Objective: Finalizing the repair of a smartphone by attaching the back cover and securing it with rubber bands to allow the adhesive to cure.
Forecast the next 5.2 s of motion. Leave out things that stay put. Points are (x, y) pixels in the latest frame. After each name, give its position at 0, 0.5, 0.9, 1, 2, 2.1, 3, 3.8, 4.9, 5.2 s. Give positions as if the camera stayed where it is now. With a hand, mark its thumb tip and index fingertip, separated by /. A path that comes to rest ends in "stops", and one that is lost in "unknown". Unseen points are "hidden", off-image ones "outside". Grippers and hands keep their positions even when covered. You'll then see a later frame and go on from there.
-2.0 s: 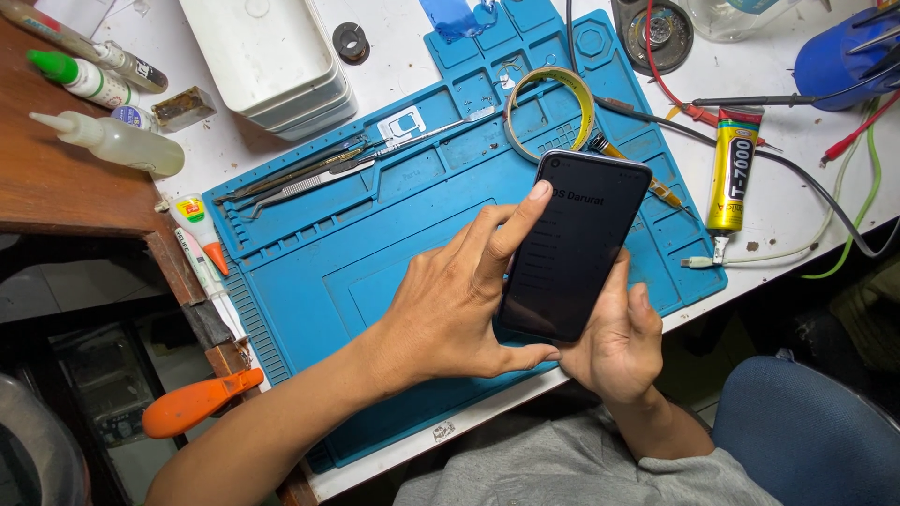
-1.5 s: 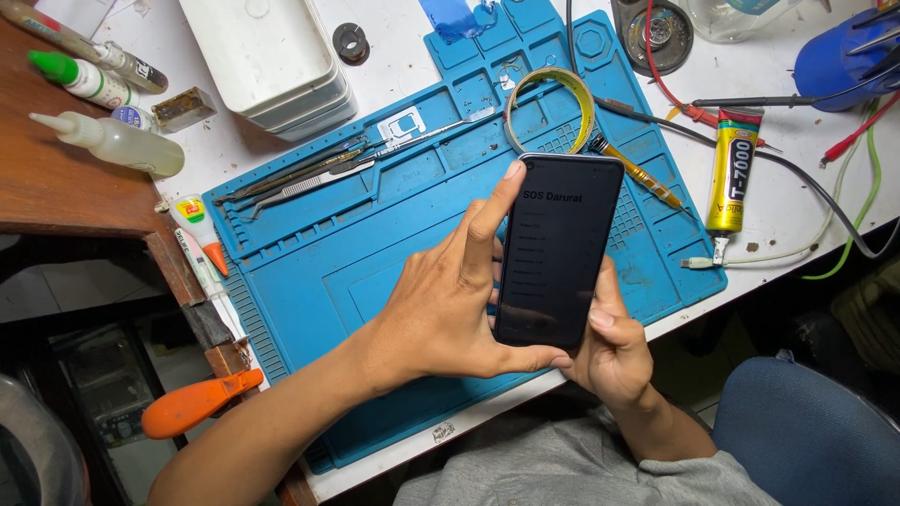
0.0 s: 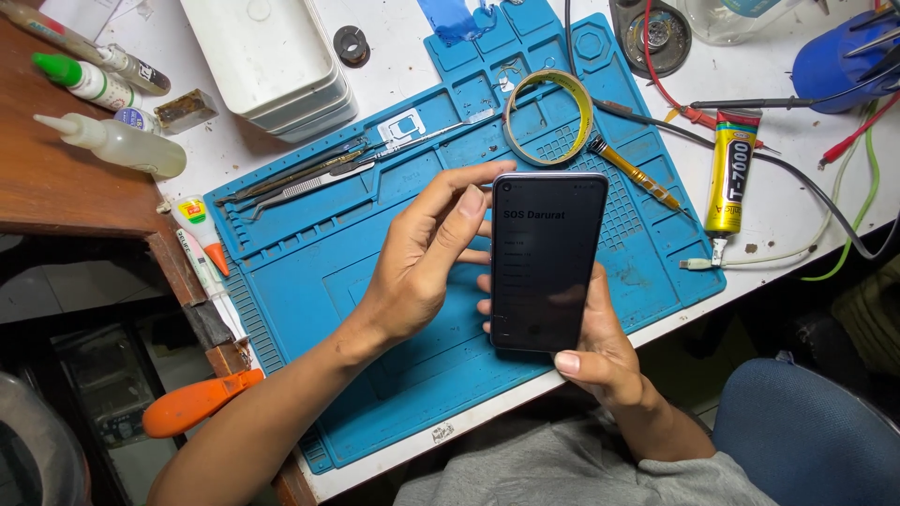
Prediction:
black smartphone with purple back: (546, 263) (540, 261) (546, 265) (546, 263) (536, 268) (533, 268) (543, 263) (563, 300) (643, 331) (622, 307)
left hand: (473, 201)/(509, 168) (502, 229)/(508, 157) (506, 243)/(515, 160) (512, 248)/(514, 157) (499, 218)/(496, 179) (497, 210)/(495, 181) (506, 233)/(508, 160) (550, 305)/(546, 248) (558, 338)/(590, 332) (561, 321)/(571, 293)
right hand: (559, 358)/(548, 245) (568, 344)/(537, 238) (535, 357)/(547, 241) (562, 363)/(550, 235) (549, 370)/(544, 243) (546, 372)/(537, 243) (611, 305)/(535, 229) (645, 315)/(571, 295) (749, 373)/(728, 354) (713, 322)/(692, 289)

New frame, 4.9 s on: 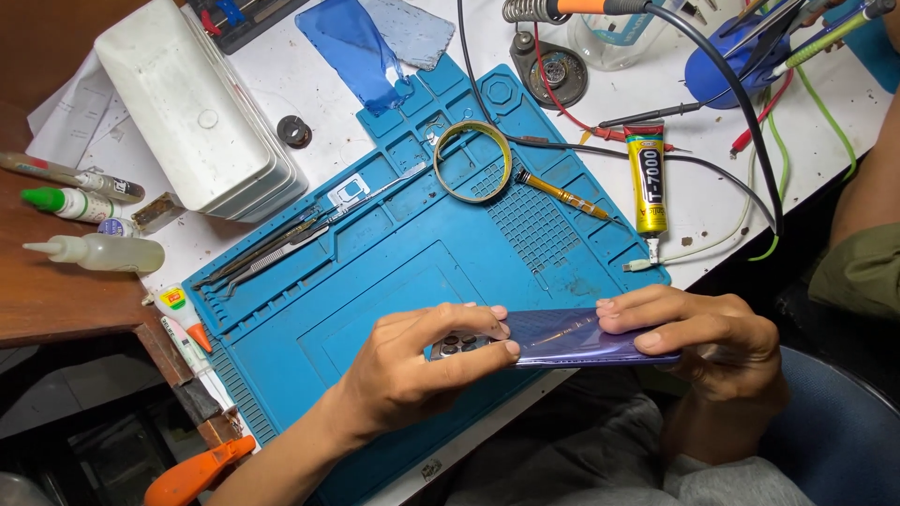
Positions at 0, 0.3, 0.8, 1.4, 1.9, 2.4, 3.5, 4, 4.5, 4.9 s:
black smartphone with purple back: (562, 339) (547, 320) (510, 334) (468, 308) (455, 293) (430, 279) (423, 278) (442, 291) (456, 295) (470, 316)
yellow rubber band: hidden hidden hidden hidden hidden hidden hidden (734, 156) (652, 220) (567, 288)
left hand: (486, 359)/(510, 348) (493, 343)/(490, 316) (503, 394)/(503, 317) (463, 304)/(478, 260) (391, 267)/(458, 224) (364, 246)/(465, 231) (370, 250)/(464, 235) (395, 257)/(485, 249) (405, 261)/(493, 253) (410, 272)/(518, 285)
right hand: (667, 361)/(645, 347) (634, 319)/(613, 292) (540, 286)/(513, 276) (671, 304)/(635, 264) outside outside (797, 168)/(795, 153) (734, 153)/(742, 146) unknown

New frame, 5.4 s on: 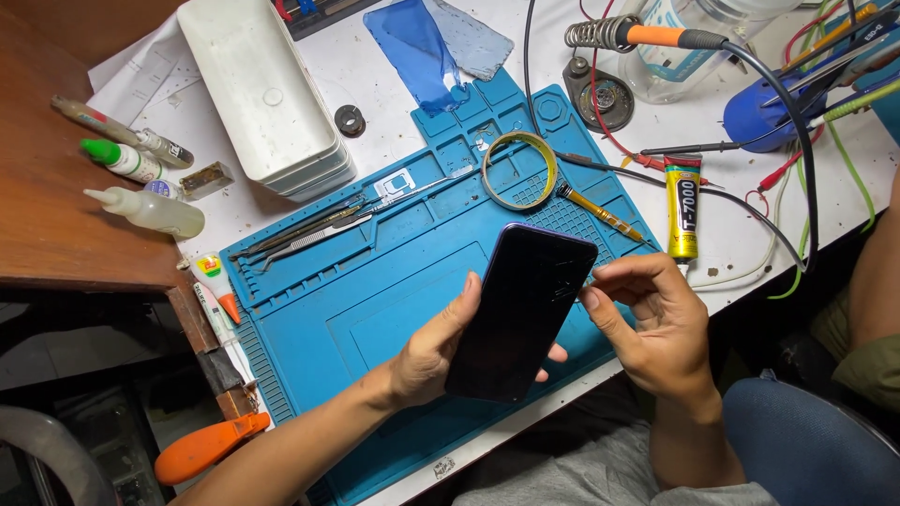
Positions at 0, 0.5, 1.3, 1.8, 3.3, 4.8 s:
black smartphone with purple back: (519, 312) (499, 304) (529, 319) (516, 297) (461, 272) (518, 336)
yellow rubber band: (591, 288) (617, 281) (544, 290) (553, 277) (505, 227) (566, 301)
left hand: (472, 274)/(558, 285) (441, 257)/(548, 278) (515, 301)/(566, 306) (491, 289)/(541, 256) (395, 239)/(480, 217) (497, 308)/(536, 309)
right hand: (588, 296)/(603, 272) (751, 247)/(768, 214) (545, 340)/(546, 261) (585, 287)/(629, 241) (657, 282)/(660, 256) (628, 310)/(634, 312)

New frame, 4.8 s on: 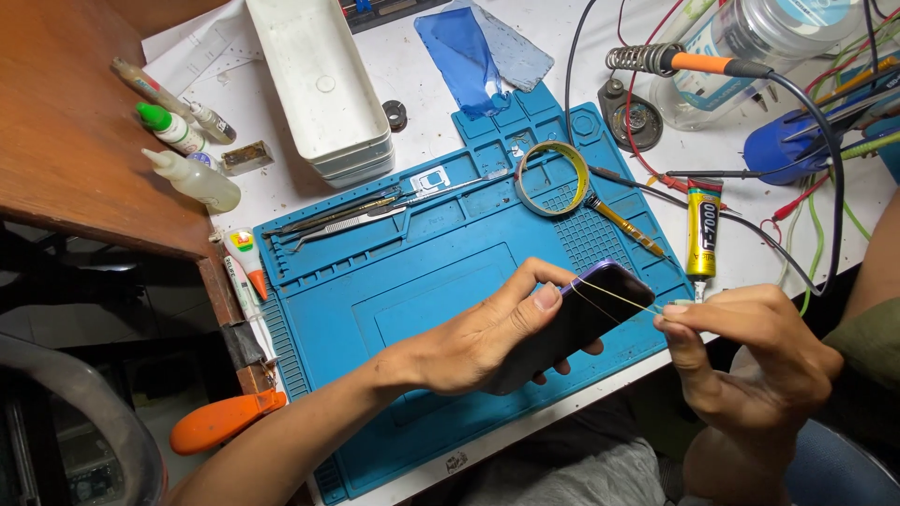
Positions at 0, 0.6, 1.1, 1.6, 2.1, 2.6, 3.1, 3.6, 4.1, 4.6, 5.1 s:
black smartphone with purple back: (565, 326) (572, 332) (524, 260) (535, 247) (579, 312) (531, 274) (529, 279) (531, 283) (534, 286) (541, 288) (554, 296)
yellow rubber band: (612, 298) (590, 296) (528, 201) (478, 206) (507, 342) (515, 344) (514, 348) (515, 348) (517, 348) (517, 352) (526, 360)
red rubber band: (771, 232) (771, 232) (771, 232) (771, 232) (771, 232) (771, 232) (771, 232) (771, 232) (786, 229) (897, 270) (667, 329)
left hand: (553, 295)/(579, 304) (564, 298)/(580, 314) (479, 231)/(542, 224) (417, 265)/(502, 181) (559, 334)/(553, 305) (543, 273)/(540, 272) (542, 276)/(537, 280) (544, 277)/(543, 275) (544, 280)/(540, 281) (545, 285)/(539, 290) (560, 294)/(558, 292)
right hand: (669, 311)/(675, 314) (614, 273)/(621, 264) (616, 343)/(599, 282) (629, 305)/(601, 275) (667, 274)/(650, 253) (785, 274)/(783, 254) (782, 242)/(789, 235) (781, 242)/(800, 240) (787, 229)/(804, 238) outside/(894, 283) (682, 352)/(693, 343)

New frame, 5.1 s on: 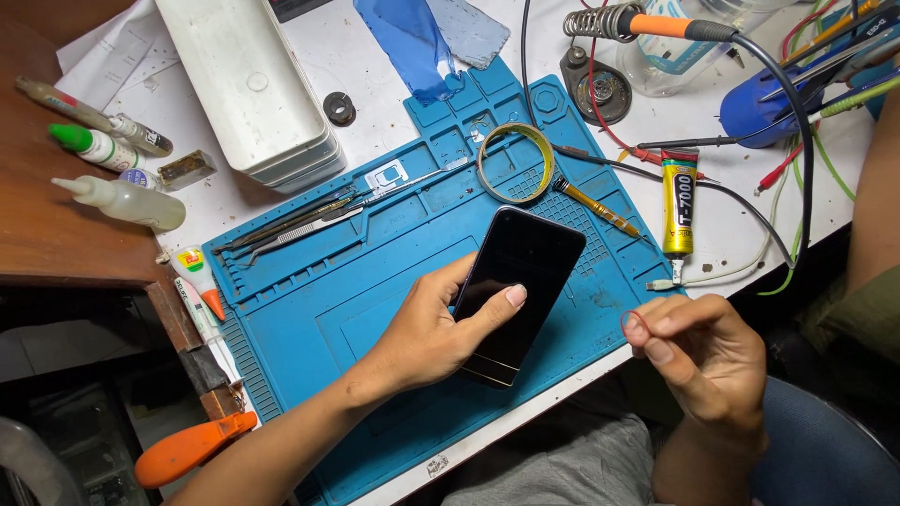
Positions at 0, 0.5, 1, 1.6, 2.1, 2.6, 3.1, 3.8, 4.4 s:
black smartphone with purple back: (515, 297) (528, 310) (524, 335) (529, 334) (508, 281) (488, 275) (462, 264) (533, 314) (533, 321)
yellow rubber band: (489, 368) (494, 382) (466, 407) (474, 381) (480, 360) (469, 361) (472, 351) (478, 375) (484, 398)
red rubber band: (633, 326) (594, 294) (623, 267) (525, 298) (505, 295) (520, 278) (510, 237) (565, 304) (546, 311)
left hand: (519, 295)/(521, 290) (533, 311)/(527, 318) (525, 338)/(522, 337) (531, 353)/(530, 328) (511, 289)/(498, 296) (479, 281)/(491, 258) (462, 263)/(471, 243) (515, 341)/(521, 323) (527, 343)/(526, 321)
right hand: (656, 342)/(666, 332) (573, 297)/(595, 275) (653, 319)/(683, 241) (531, 354)/(579, 257) (666, 422)/(651, 359) (798, 304)/(768, 277) (684, 315)/(819, 225) (597, 355)/(586, 210) (711, 310)/(692, 294)

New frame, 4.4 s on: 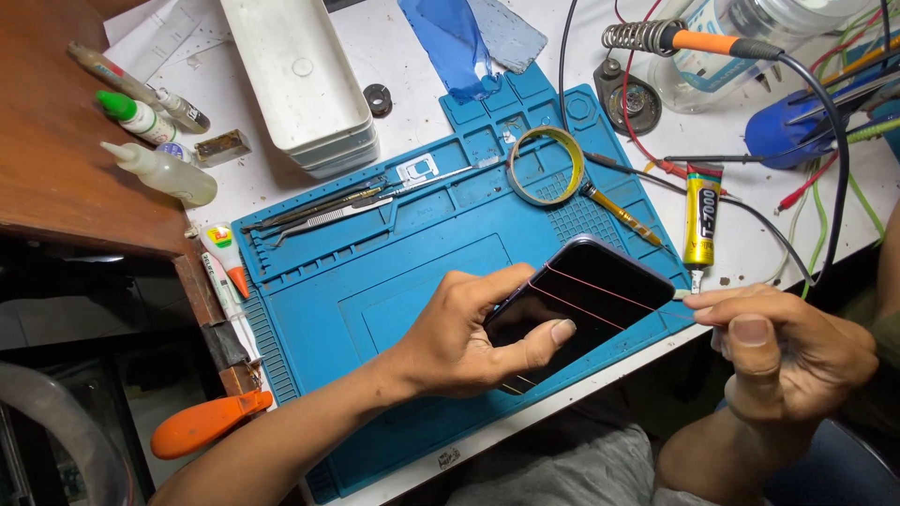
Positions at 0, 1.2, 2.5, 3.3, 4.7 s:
black smartphone with purple back: (570, 312) (546, 279) (556, 326) (579, 350) (493, 216)
yellow rubber band: (517, 384) hidden hidden (503, 415) (535, 292)
red rubber band: (598, 295) (568, 252) (581, 306) (609, 336) (463, 168)
left hand: (564, 332)/(562, 312) (544, 301)/(523, 286) (544, 348)/(540, 325) (573, 365)/(556, 351) (498, 238)/(493, 200)
right hand: (743, 313)/(721, 298) (756, 262)/(716, 214) (597, 318)/(574, 293) (671, 314)/(601, 305) (507, 342)/(561, 259)

